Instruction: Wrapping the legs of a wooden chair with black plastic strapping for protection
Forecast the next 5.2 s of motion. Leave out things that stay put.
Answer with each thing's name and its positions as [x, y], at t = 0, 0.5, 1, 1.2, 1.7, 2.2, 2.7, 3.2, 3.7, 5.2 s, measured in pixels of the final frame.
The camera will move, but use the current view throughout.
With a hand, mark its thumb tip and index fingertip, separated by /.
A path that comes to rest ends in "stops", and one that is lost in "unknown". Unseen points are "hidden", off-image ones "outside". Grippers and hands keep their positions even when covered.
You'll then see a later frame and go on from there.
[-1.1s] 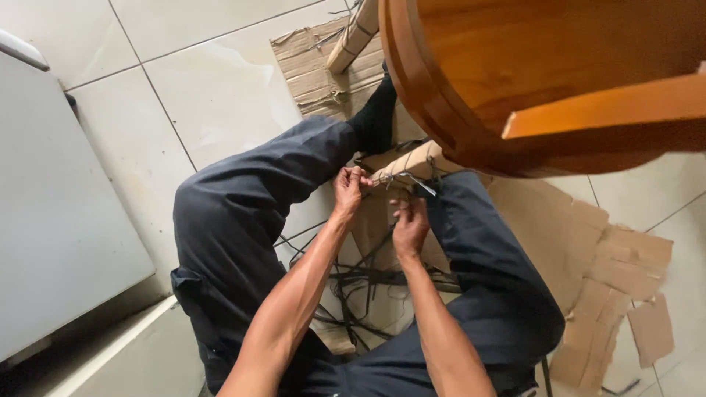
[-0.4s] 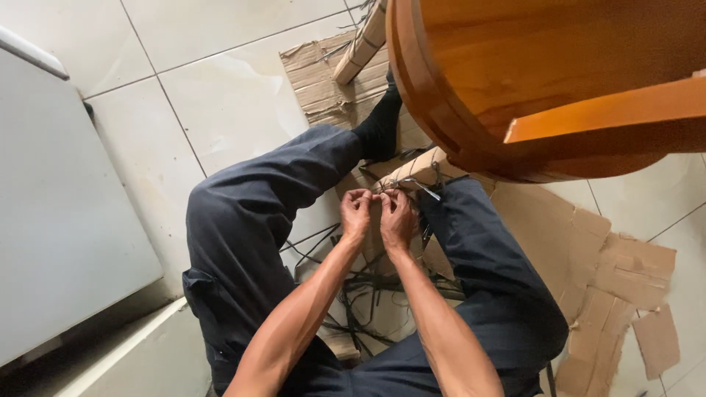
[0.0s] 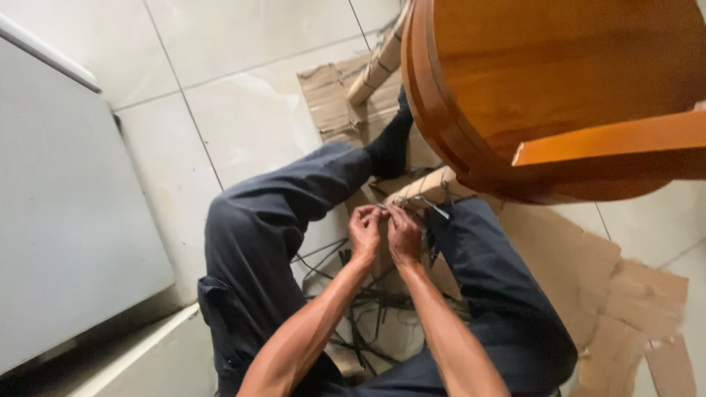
black plastic strap: [385, 208] [393, 207] [391, 208] [390, 207] [399, 211] [402, 209] stops
left hand: [378, 210]/[375, 207] [386, 213]/[392, 207] [385, 217]/[385, 215] [382, 217]/[382, 215] [397, 216]/[395, 213] [394, 210]/[390, 212] [395, 206]/[390, 206] [393, 202]/[387, 202] [394, 199]/[390, 197] [397, 208]/[396, 206]
right hand: [390, 217]/[384, 206] [391, 214]/[390, 214] [394, 215]/[394, 215] [395, 216]/[395, 214] [401, 220]/[402, 219] [400, 223]/[399, 220] [401, 221]/[401, 219] [413, 227]/[415, 228] [407, 215]/[412, 218] [406, 217]/[405, 213]

